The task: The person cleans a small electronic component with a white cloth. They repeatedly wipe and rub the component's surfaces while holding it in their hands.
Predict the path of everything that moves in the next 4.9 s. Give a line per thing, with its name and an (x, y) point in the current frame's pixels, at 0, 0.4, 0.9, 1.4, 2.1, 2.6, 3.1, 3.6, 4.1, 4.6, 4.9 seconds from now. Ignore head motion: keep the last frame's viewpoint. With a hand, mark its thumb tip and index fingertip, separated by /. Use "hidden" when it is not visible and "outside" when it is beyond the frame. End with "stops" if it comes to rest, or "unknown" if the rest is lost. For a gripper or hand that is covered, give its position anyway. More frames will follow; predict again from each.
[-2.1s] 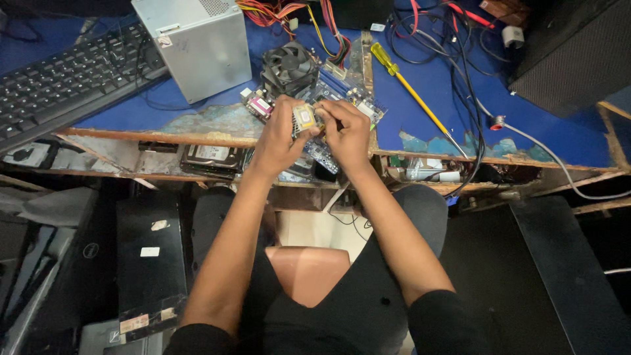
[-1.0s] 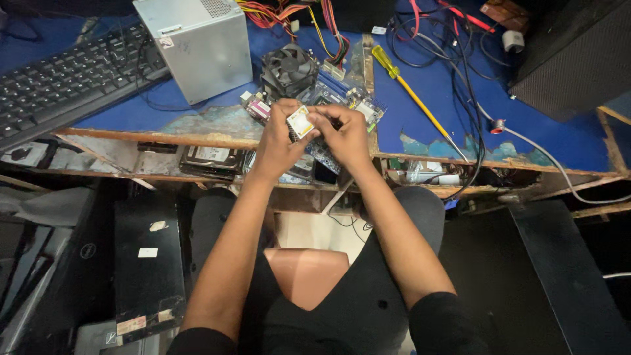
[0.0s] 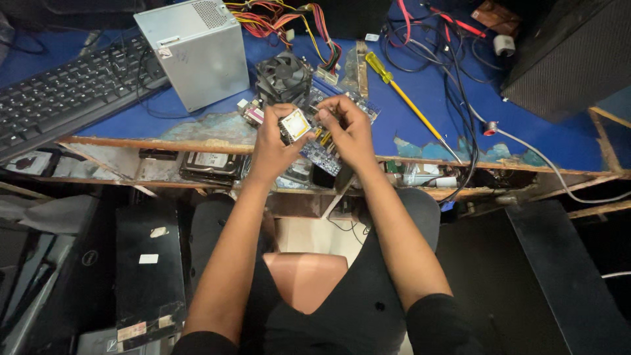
thin metal scraping tool: (324, 110) (316, 114) (314, 103) (311, 117) (310, 113) (374, 79) (415, 87) (392, 90) (323, 123) (313, 129) (314, 130)
left hand: (314, 135)/(289, 112) (318, 141)/(292, 116) (318, 146)/(298, 120) (318, 147)/(297, 123) (317, 144)/(296, 121) (318, 143)/(297, 120) (320, 143)/(300, 120) (317, 143)/(305, 117) (306, 134)/(298, 107) stops
right hand: (320, 114)/(320, 109) (307, 118)/(308, 109) (313, 109)/(313, 104) (316, 124)/(311, 114) (314, 119)/(312, 109) (370, 83)/(369, 75) (406, 97)/(414, 92) (388, 93)/(392, 83) (321, 129)/(318, 114) (320, 131)/(313, 120) (322, 130)/(314, 121)

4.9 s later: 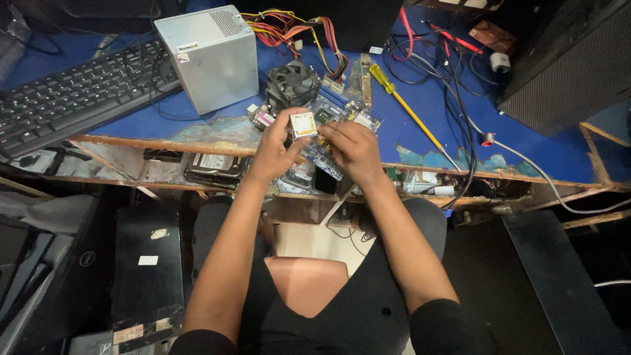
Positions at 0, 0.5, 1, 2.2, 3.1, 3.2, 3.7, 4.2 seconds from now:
left hand: (310, 140)/(306, 112) (311, 135)/(300, 110) (311, 146)/(296, 116) (303, 135)/(294, 105) (305, 136)/(296, 108) (304, 135)/(295, 107) (305, 139)/(299, 110) (308, 144)/(305, 118)
right hand: (329, 138)/(322, 128) (326, 137)/(321, 126) (320, 134)/(319, 120) (317, 138)/(319, 121) (320, 137)/(321, 126) (320, 138)/(321, 124) (321, 143)/(322, 122) (317, 145)/(336, 133)

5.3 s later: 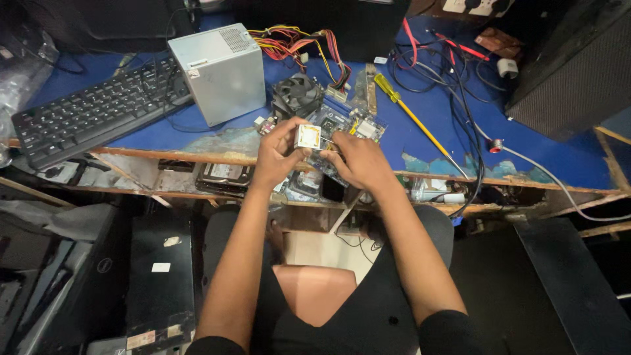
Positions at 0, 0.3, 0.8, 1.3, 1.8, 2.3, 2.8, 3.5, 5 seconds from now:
right hand: (321, 153)/(337, 146) (320, 155)/(339, 142) (323, 150)/(338, 147) (324, 152)/(334, 149) (324, 151)/(326, 140) (328, 147)/(329, 144) (328, 153)/(325, 128) (328, 153)/(319, 133) (329, 152)/(321, 138)

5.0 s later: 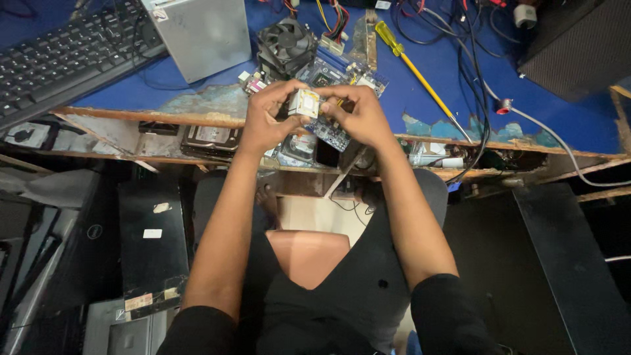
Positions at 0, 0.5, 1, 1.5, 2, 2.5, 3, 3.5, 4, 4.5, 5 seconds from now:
left hand: (309, 120)/(306, 88) (310, 120)/(306, 90) (311, 125)/(309, 93) (314, 123)/(308, 90) (308, 114)/(303, 81) (303, 106)/(297, 74) (305, 109)/(299, 76) (308, 113)/(306, 84) (309, 114)/(307, 86) stops
right hand: (323, 110)/(314, 93) (321, 111)/(313, 93) (322, 116)/(314, 97) (322, 109)/(314, 94) (322, 113)/(319, 99) (338, 90)/(328, 83) (324, 103)/(316, 84) (324, 100)/(320, 89) (322, 100)/(319, 89) (323, 102)/(319, 91) (324, 104)/(320, 95)

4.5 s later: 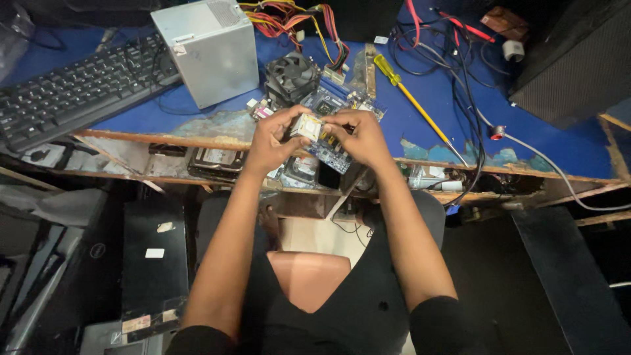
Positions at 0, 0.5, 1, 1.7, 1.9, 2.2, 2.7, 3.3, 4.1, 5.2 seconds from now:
small square finned heatsink: (307, 127) (309, 130) (296, 118) (296, 114) (297, 115) (295, 115) (297, 116) (299, 120) (299, 119) (305, 129)
left hand: (312, 142)/(310, 114) (314, 144)/(313, 116) (277, 117)/(294, 102) (309, 128)/(297, 99) (308, 128)/(297, 102) (306, 126)/(295, 99) (310, 128)/(299, 103) (310, 133)/(301, 107) (310, 135)/(300, 107) (312, 145)/(305, 116)
right hand: (326, 129)/(322, 119) (326, 131)/(323, 123) (313, 133)/(309, 123) (313, 134)/(312, 119) (314, 132)/(311, 119) (312, 132)/(310, 119) (317, 130)/(311, 121) (316, 134)/(314, 117) (317, 132)/(315, 112) (322, 135)/(313, 118)

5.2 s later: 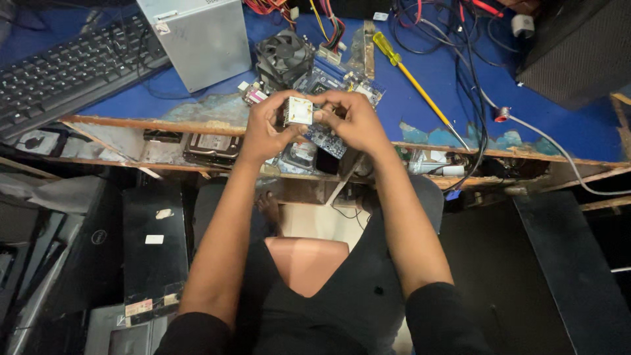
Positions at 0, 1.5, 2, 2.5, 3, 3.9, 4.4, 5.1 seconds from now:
thin metal scraping tool: (323, 108) (325, 111) (327, 111) (331, 101) (326, 93) (322, 103) stops
left hand: (307, 128)/(300, 98) (311, 131)/(304, 100) (311, 132)/(305, 102) (304, 121)/(294, 87) stops
right hand: (318, 118)/(308, 100) (319, 118)/(310, 103) (322, 119)/(311, 103) (337, 96)/(322, 92) (323, 107)/(318, 90) (314, 110)/(311, 96) stops

